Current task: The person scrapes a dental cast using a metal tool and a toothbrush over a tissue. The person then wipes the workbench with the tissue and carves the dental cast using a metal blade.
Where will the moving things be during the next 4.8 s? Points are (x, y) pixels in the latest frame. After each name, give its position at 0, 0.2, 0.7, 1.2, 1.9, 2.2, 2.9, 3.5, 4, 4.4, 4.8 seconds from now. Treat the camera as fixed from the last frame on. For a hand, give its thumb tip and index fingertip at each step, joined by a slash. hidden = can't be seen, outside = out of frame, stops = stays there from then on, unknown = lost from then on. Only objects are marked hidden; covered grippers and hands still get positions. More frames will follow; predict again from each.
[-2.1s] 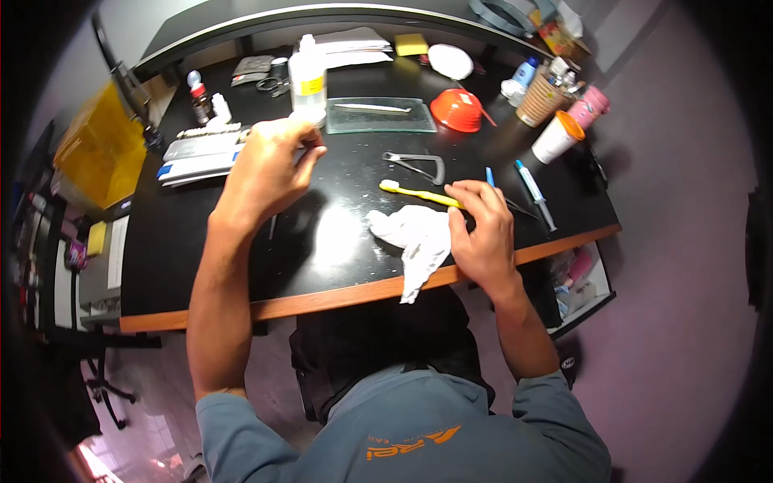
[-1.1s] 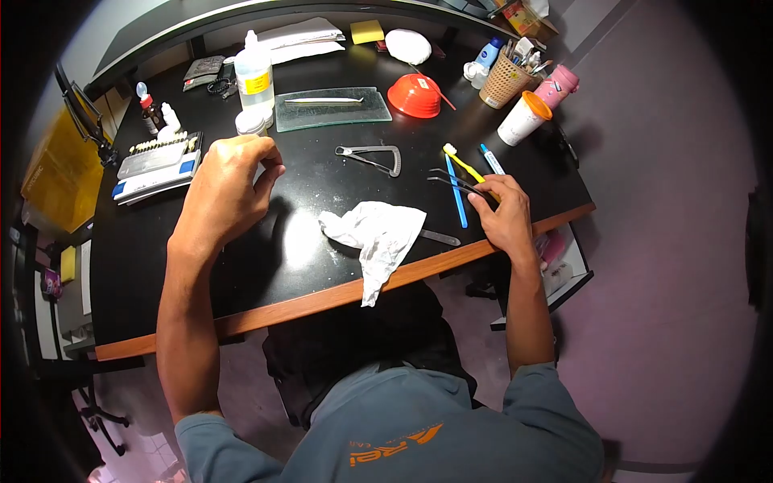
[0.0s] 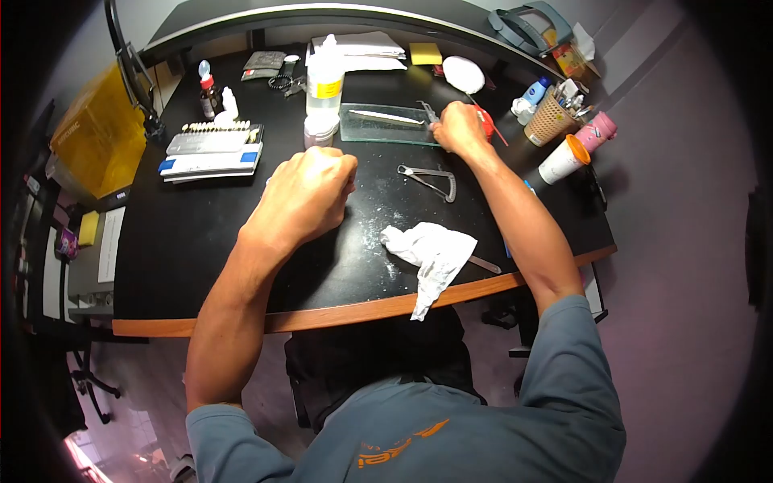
yellow toothbrush: (511, 205) (511, 205) (511, 205) (511, 205) (511, 205) (510, 211) (452, 129) (432, 127) stops
metal dental caliper: (432, 180) (432, 180) (430, 177) (420, 119) (391, 130) stops
blue plastic spatula: (501, 223) (501, 223) (501, 223) (501, 223) (501, 223) (501, 221) (442, 125) (429, 130) stops
left hand: (341, 187)/(339, 184) (338, 185)/(337, 184) (344, 192)/(343, 190) (343, 192)/(340, 189) (344, 192)/(341, 189) (346, 198)/(346, 193) (346, 202)/(346, 197) (347, 201)/(341, 197) (384, 218)/(386, 210) (385, 257)/(390, 250) (396, 251)/(391, 242)
right hand: (434, 129)/(446, 124) (459, 132)/(461, 126) (443, 173)/(450, 169) (443, 119)/(449, 119) (492, 168)/(502, 167) (499, 229)/(512, 205) (453, 137)/(455, 135) (428, 154)/(426, 142) (479, 259)/(483, 249) (485, 267)/(489, 259) (494, 270)/(499, 263)

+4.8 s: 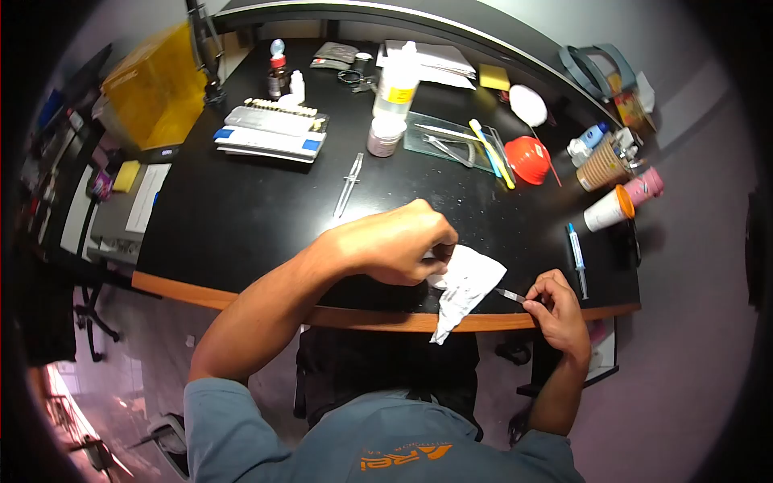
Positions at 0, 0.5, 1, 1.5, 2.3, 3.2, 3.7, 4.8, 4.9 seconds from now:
white tissue: (464, 281) (462, 279) (462, 279) (462, 279) (462, 279) (553, 225) (529, 235) (422, 244) (445, 211)
metal scalpel: (513, 296) (525, 277) (544, 285) (544, 285) (530, 265) (527, 274) stops
left hand: (441, 269)/(438, 260) (449, 233)/(447, 226) (428, 204)/(428, 199) (432, 211)/(428, 204) (419, 195)/(424, 188) (415, 177)/(419, 170) (407, 166)/(408, 160) (399, 162)/(399, 156) (396, 160)/(396, 153)
right hand: (525, 306)/(532, 301) (536, 288)/(539, 281) outside (563, 458)/(545, 451) (530, 259)/(537, 255) (555, 226)/(563, 214) (480, 228)/(502, 202) (458, 260)/(425, 238) (472, 226)/(443, 199)

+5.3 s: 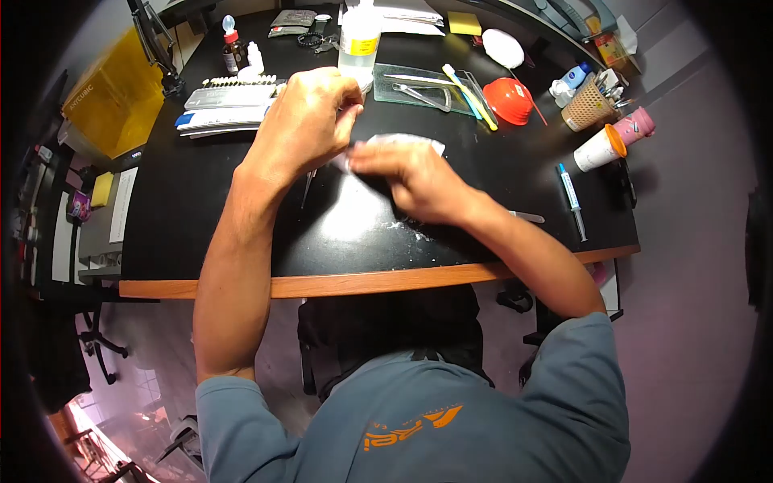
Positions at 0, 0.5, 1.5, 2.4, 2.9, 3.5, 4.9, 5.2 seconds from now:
white tissue: (396, 145) (525, 162) (553, 176) (465, 193) (479, 223) stops
metal scalpel: (519, 215) (519, 215) (519, 215) (519, 215) (500, 241) (519, 256) (504, 122) (473, 123)
left hand: (355, 107)/(357, 99) (364, 112)/(365, 103) (369, 118)/(369, 113) (371, 126)/(371, 120) (379, 132)/(377, 126) (387, 146)/(387, 141) (410, 176)/(409, 158) (426, 156)/(418, 143)
right hand: (391, 176)/(352, 165) (543, 165)/(528, 135) (572, 176)/(560, 151) (488, 195)/(465, 173) (501, 243)/(495, 234) (510, 253)/(514, 250) (496, 120)/(479, 126) (465, 143)/(463, 139)

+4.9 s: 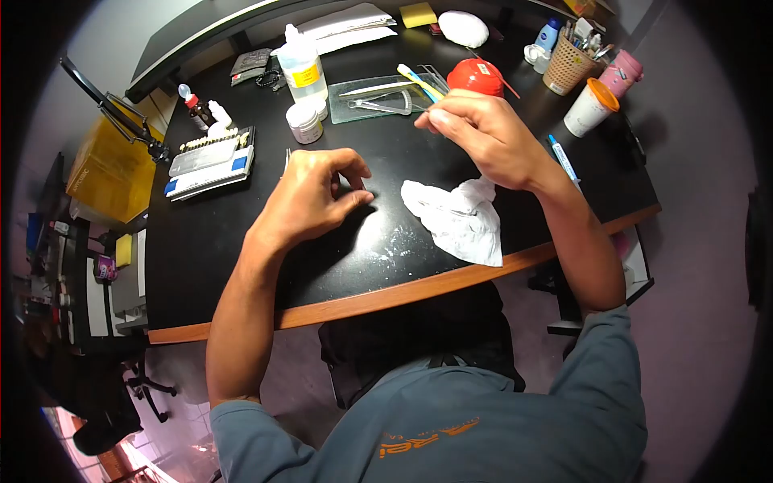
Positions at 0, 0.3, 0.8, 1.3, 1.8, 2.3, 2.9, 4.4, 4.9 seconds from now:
metal scalpel: (430, 118) (399, 107) (390, 196) (396, 140) (402, 88) (330, 25) (467, 46) (287, 114) (284, 124)
pale blue-white dental cast: hidden (333, 177) (352, 196) (383, 179) (372, 175) (352, 158) (335, 141) (356, 159) (359, 165)
left hand: (368, 196)/(362, 178) (375, 174)/(366, 162) (310, 134)/(363, 144) (387, 186)/(394, 153) (380, 171)/(375, 154) (357, 160)/(355, 132) (341, 139)/(335, 120) (372, 183)/(369, 132) (376, 186)/(376, 140)
right hand: (434, 116)/(425, 126) (411, 149)/(412, 144) (370, 225)/(384, 200) (394, 170)/(403, 167) (416, 160)/(408, 146) (414, 145)/(395, 114) (464, 95)/(444, 82) (390, 195)/(384, 177) (389, 202)/(391, 185)

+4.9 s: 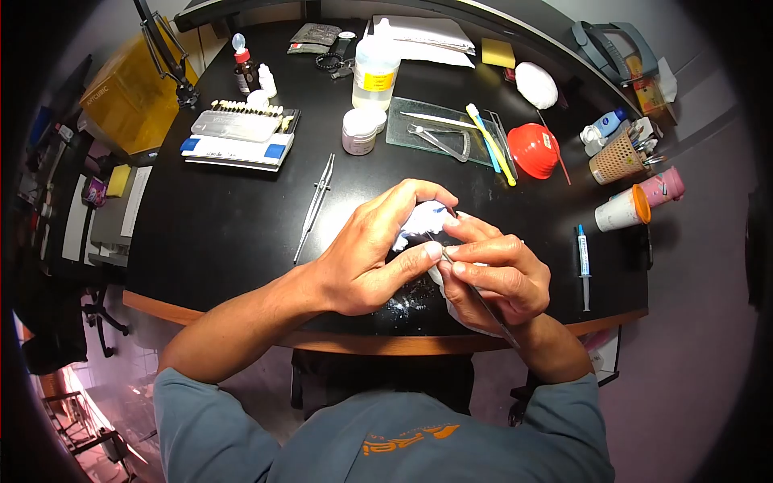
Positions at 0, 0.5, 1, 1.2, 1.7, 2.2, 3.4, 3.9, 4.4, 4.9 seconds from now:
left hand: (435, 257)/(445, 201) (434, 264)/(444, 213) (433, 248)/(442, 208) (435, 253)/(444, 207) (434, 253)/(444, 207) (436, 247)/(445, 208) (437, 251)/(450, 214) (439, 249)/(450, 216) (444, 258)/(458, 223) (443, 251)/(461, 224)

